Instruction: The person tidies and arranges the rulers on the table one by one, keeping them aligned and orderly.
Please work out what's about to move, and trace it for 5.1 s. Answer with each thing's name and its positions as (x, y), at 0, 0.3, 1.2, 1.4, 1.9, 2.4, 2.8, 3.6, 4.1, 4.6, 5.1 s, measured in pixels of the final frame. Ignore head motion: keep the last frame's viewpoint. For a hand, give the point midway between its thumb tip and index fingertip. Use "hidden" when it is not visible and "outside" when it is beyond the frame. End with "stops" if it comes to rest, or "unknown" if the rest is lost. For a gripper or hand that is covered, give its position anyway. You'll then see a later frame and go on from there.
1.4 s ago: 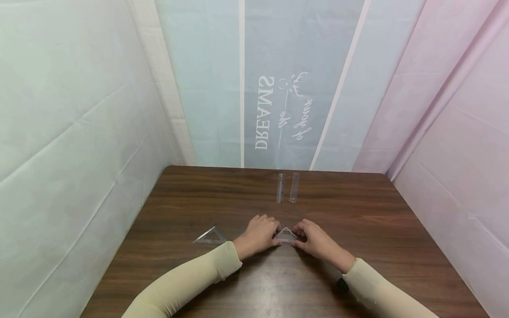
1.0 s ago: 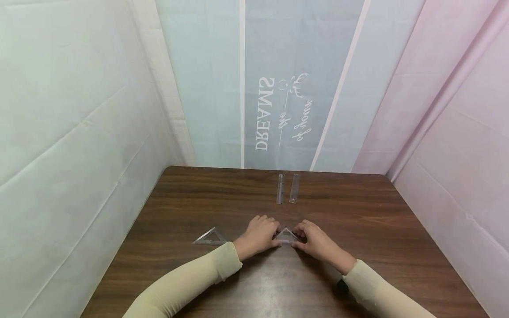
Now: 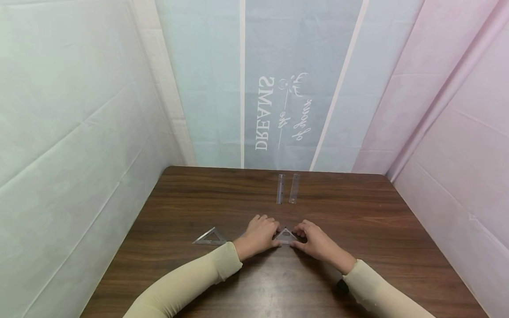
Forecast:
left hand: (283, 242) (284, 240) (278, 205) (278, 199) (279, 190) (278, 186) (278, 185) (278, 184) (274, 184) (271, 183) (270, 180)
right hand: (297, 241) (296, 238) (292, 213) (290, 210) (286, 205) (285, 201) (284, 202) (285, 207) stops

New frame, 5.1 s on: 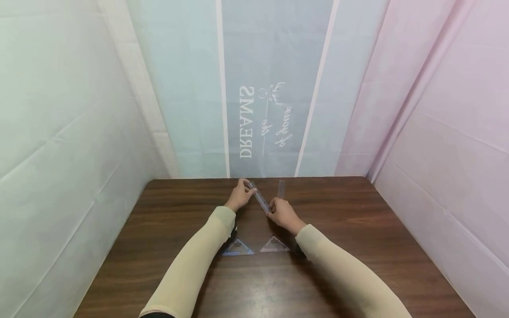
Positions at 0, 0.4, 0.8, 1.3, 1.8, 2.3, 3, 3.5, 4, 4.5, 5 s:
clear bluish straight ruler: (259, 199) (259, 198) (258, 197) (260, 197) (265, 200) (270, 203) (277, 207) (284, 216) (291, 221) (293, 222) (294, 225)
left hand: (255, 186) (255, 185) (254, 184) (253, 184) (258, 187) (264, 189) (274, 196) (282, 203) (290, 209) (292, 210) (293, 213)
right hand: (272, 213) (272, 213) (272, 213) (274, 212) (278, 214) (281, 219) (290, 225) (296, 235) (303, 241) (304, 242) (305, 245)

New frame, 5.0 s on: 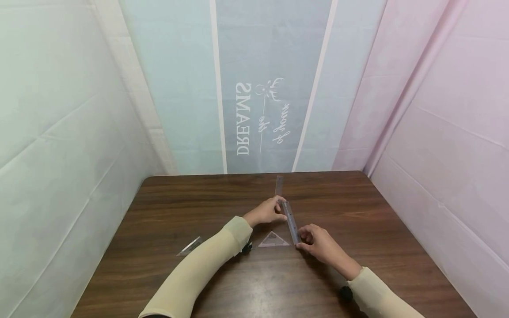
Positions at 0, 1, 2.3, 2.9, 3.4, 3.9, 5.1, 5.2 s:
clear pinkish straight ruler: (278, 187) (278, 187) (278, 187) (278, 187) (278, 187) (278, 190) (266, 191) (265, 191)
left hand: (291, 211) (291, 213) (291, 213) (284, 209) (270, 197) (262, 190) stops
right hand: (302, 243) (302, 244) (301, 240) (292, 222) (283, 206) (282, 205) (278, 208) (277, 209)

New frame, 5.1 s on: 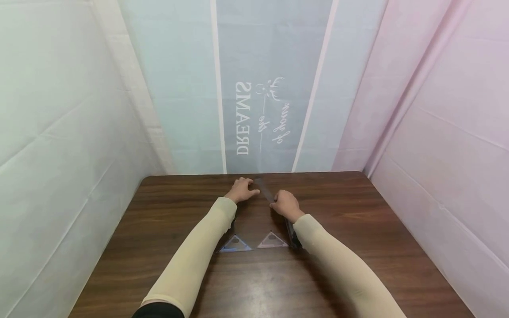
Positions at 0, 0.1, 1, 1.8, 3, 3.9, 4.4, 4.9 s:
clear pinkish straight ruler: (266, 191) (265, 191) (262, 192) (260, 192) (260, 194) (263, 202) (266, 202) (270, 204)
left hand: (259, 187) (258, 187) (255, 186) (251, 184) (250, 180) (257, 185) (260, 186) (266, 193)
right hand: (278, 208) (277, 209) (275, 205) (274, 203) (273, 208) (276, 218) (277, 218) (281, 221)

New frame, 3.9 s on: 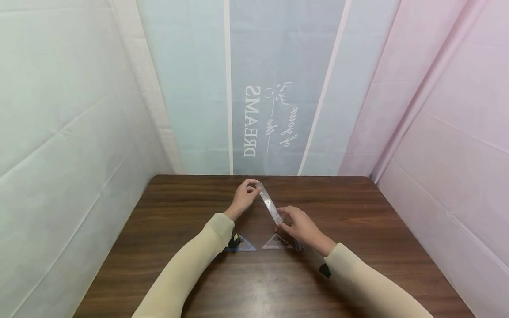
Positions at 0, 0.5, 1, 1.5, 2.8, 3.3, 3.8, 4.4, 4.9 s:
clear pinkish straight ruler: (270, 204) (272, 204) (276, 206) (282, 211) (298, 225) (302, 226) (304, 228) stops
left hand: (263, 187) (267, 188) (272, 195) (278, 198) (297, 213) (302, 215) (304, 216) stops
right hand: (282, 220) (283, 220) (287, 224) (293, 229) (308, 244) (312, 245) (314, 247) stops

